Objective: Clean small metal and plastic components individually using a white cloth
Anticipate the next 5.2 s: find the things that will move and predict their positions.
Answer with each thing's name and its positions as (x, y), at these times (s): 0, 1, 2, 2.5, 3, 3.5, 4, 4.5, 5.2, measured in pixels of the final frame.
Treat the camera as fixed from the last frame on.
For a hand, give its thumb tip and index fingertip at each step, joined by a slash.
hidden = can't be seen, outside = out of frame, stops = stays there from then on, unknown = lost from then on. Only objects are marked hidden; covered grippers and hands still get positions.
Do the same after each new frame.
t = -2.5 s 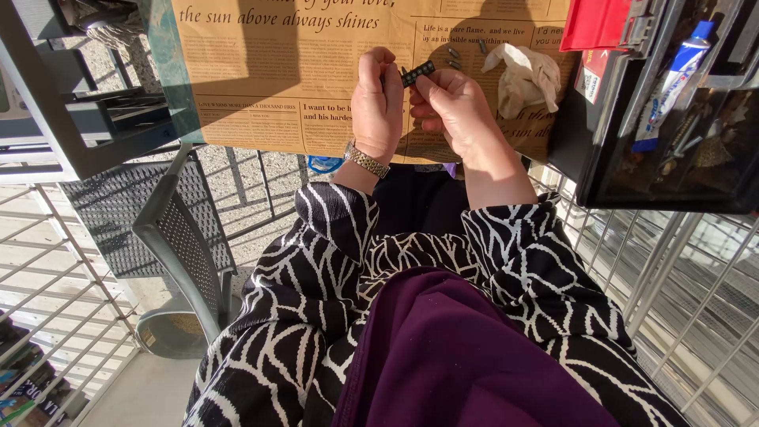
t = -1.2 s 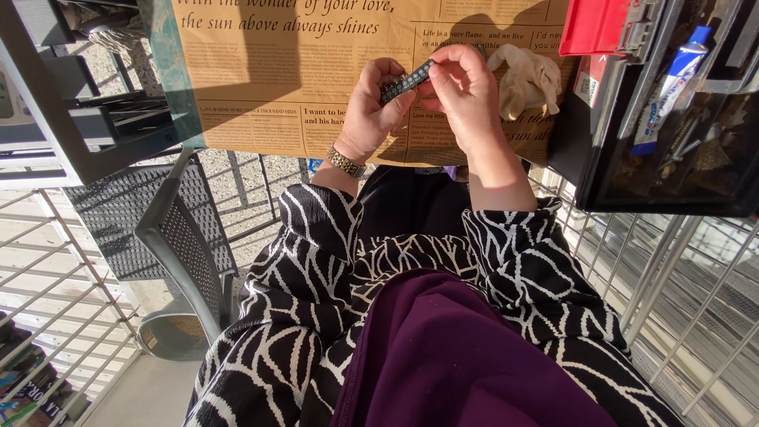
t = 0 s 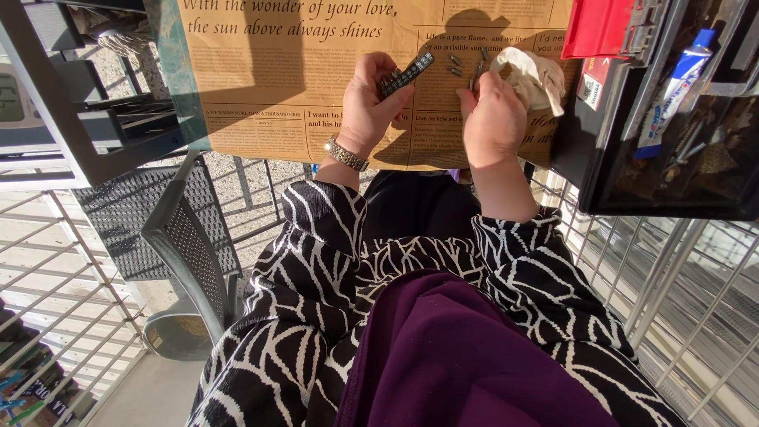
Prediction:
black plastic bit holder: (404, 75) (399, 94) (419, 98) (435, 98) (469, 70) (469, 75) (457, 87) (480, 67) (463, 76)
left hand: (410, 89)/(393, 70) (409, 113)/(408, 93) (418, 106)/(417, 92) (406, 77)/(414, 83) (433, 101)/(429, 107) (433, 78)/(428, 86) (436, 74)/(439, 82) (443, 95)/(437, 110) (422, 70)/(418, 81)
right hand: (460, 87)/(480, 95) (404, 108)/(406, 106) (430, 114)/(425, 84) (429, 102)/(430, 86) (465, 74)/(480, 47) (466, 83)/(476, 61) (454, 94)/(456, 75) (475, 72)/(482, 55) (461, 84)/(466, 58)

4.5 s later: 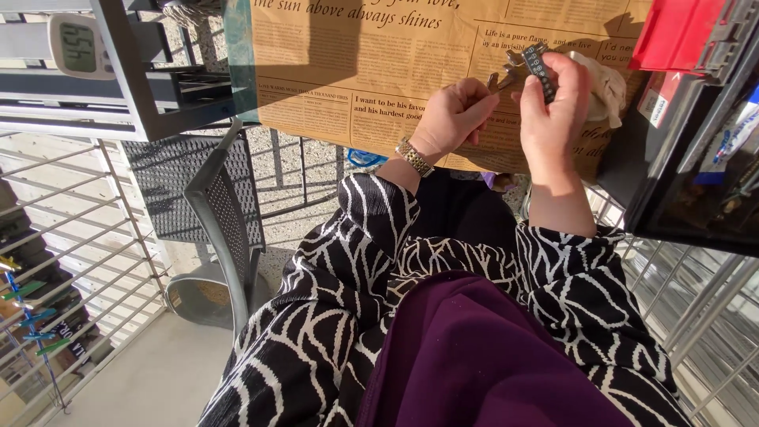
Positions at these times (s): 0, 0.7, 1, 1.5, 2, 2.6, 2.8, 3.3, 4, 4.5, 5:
black plastic bit holder: (540, 72) (521, 80) (512, 89) (508, 93) (492, 130) (535, 106) (532, 103) (532, 104) (498, 128) (489, 133) (523, 124)
small metal screwdriver bit: hidden hidden hidden hidden hidden (484, 121) (475, 109) (451, 76) stops
small metal screwdriver bit: (499, 90) hidden hidden hidden (471, 82) stops
left hand: (496, 98)/(487, 112) (478, 70)/(472, 80) (493, 75)/(495, 77) (494, 79)/(493, 95) (483, 123)/(479, 138) (478, 126)/(473, 129) (457, 102)/(452, 100) (441, 93)/(437, 81) (475, 113)/(483, 112) (476, 126)/(473, 138) (426, 88)/(416, 95)
right hand: (533, 77)/(544, 60) (516, 88)/(528, 61) (508, 95)/(517, 69) (505, 95)/(512, 74) (486, 133)/(496, 114) (528, 111)/(535, 97) (524, 103)/(538, 84) (523, 103)/(544, 79) (492, 127)/(499, 102) (487, 130)/(483, 108) (514, 124)/(532, 106)

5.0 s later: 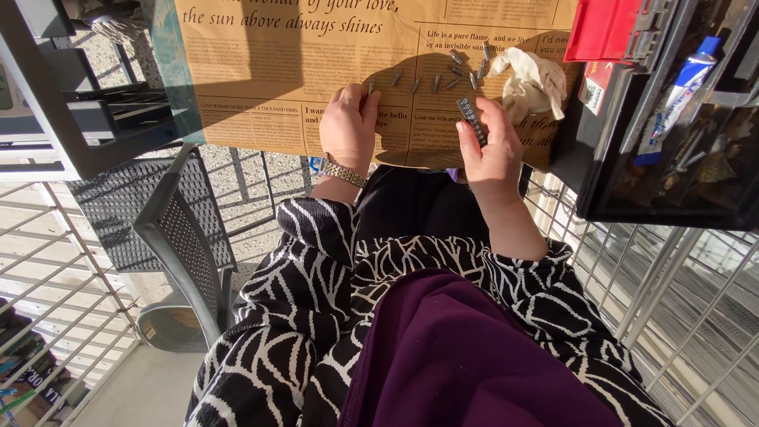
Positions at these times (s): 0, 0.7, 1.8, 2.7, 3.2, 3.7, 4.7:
black plastic bit holder: (472, 121) (397, 156) (379, 215) outside outside outside hidden
white cloth: (533, 83) (533, 83) (351, 246) hidden hidden hidden hidden
left hand: (374, 92)/(365, 100) (382, 131)/(428, 134) (336, 194)/(408, 103) unknown
right hand: (464, 122)/(478, 102) (417, 154)/(422, 124) (411, 220)/(412, 202) unknown

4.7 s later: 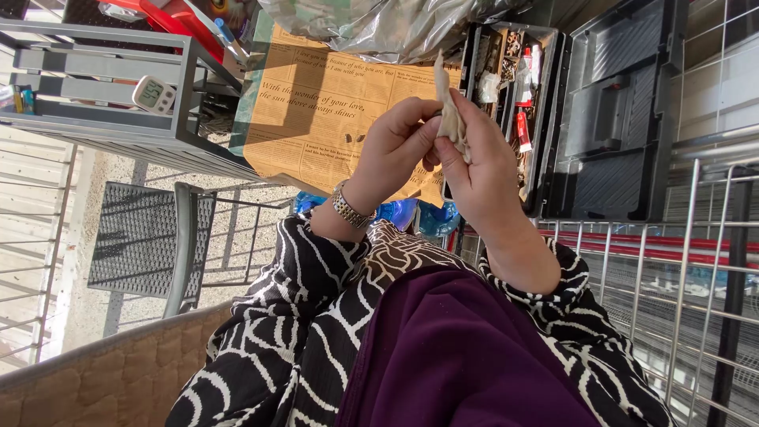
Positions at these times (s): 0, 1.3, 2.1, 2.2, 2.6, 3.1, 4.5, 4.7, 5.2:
black plastic bit holder: hidden (424, 141) (421, 156) (432, 128) (419, 108) hidden (437, 123) (433, 119) (419, 92)
white cloth: (451, 116) (436, 104) (431, 114) (455, 75) (435, 118) (441, 131) (446, 111) (438, 115) (431, 129)
left hand: (438, 120)/(449, 115) (439, 130)/(438, 97) (426, 119)/(441, 131) (434, 113)/(451, 127) (414, 92)/(430, 118) (419, 109)/(430, 108) (436, 141)/(439, 143) (430, 141)/(433, 144) (419, 97)/(419, 94)
right hand: (440, 135)/(456, 88) (436, 110)/(440, 95) (431, 118)/(435, 106) (459, 74)/(466, 67) (423, 127)/(432, 94) (431, 118)/(427, 132) (465, 92)/(446, 94) (454, 96)/(440, 113) (414, 119)/(416, 122)

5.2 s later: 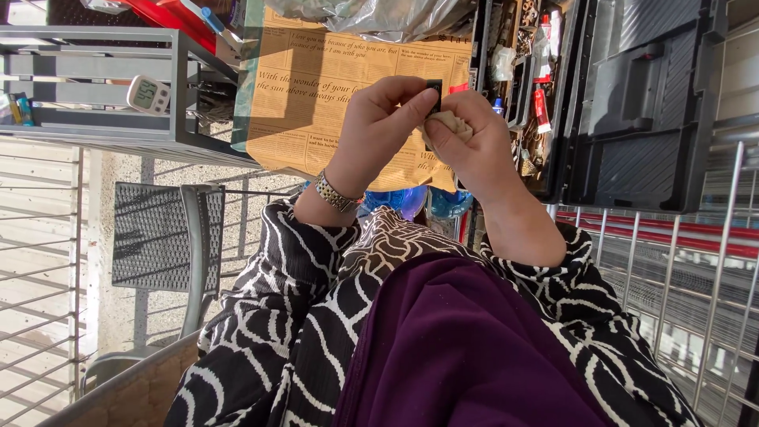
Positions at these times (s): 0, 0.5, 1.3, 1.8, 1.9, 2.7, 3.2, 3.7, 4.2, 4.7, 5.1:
black plastic bit holder: (433, 104) (337, 126) (332, 114) stops
white cloth: (446, 129) (401, 174) (413, 119) (421, 130) (422, 130) (376, 123) (374, 123) (372, 113) (382, 129) (373, 107) (384, 141)
small metal screwdriver bit: (354, 125) (354, 125) (348, 115) (346, 107) (347, 106) (356, 113) (363, 118) (359, 113) (360, 113) (360, 115) (359, 120)
left hand: (431, 98)/(431, 92) (321, 122)/(323, 122) (359, 127)/(347, 132) (346, 119)/(354, 123) (348, 118)/(357, 123) (375, 139)/(379, 143) (371, 134)/(368, 130) (365, 129)/(363, 125) (367, 129)/(364, 125) (364, 129)/(366, 126) (368, 133)/(369, 129)
right hand: (426, 121)/(429, 124) (415, 180)/(409, 172) (414, 138)/(422, 126) (421, 154)/(428, 133) (422, 152)/(429, 133) (382, 134)/(383, 127) (388, 132)/(389, 131) (396, 119)/(390, 114) (393, 144)/(400, 137) (393, 121)/(397, 114) (389, 153)/(394, 146)

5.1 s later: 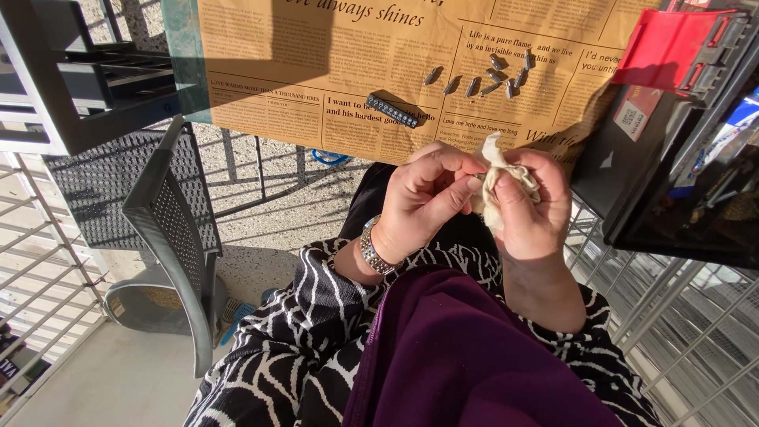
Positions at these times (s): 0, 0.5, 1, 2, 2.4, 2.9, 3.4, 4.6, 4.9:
black plastic bit holder: (393, 110) (393, 110) (393, 110) (394, 112) (422, 140) (439, 177) (444, 190) (492, 176) (501, 177)
white cloth: (503, 181) (495, 194) (569, 80) (565, 107) stops
small metal screwdriver bit: (478, 177) (454, 174) (437, 172) (462, 151) (445, 129) (447, 140) (450, 151) hidden hidden
left hand: (482, 180)/(482, 166) (481, 186)/(481, 172) (441, 177)/(441, 172) (417, 122)/(363, 87) (449, 171)/(376, 116) (469, 207)/(402, 149) (472, 214)/(417, 161) (480, 223)/(422, 163) (473, 225)/(440, 165)
right hand: (497, 178)/(503, 160) (496, 172)/(499, 157) (548, 92)/(563, 65) (461, 154)/(467, 148) (450, 128)/(456, 119) (461, 141)/(463, 130) (456, 152)/(458, 141) (523, 147)/(486, 178) (534, 145)/(501, 177)

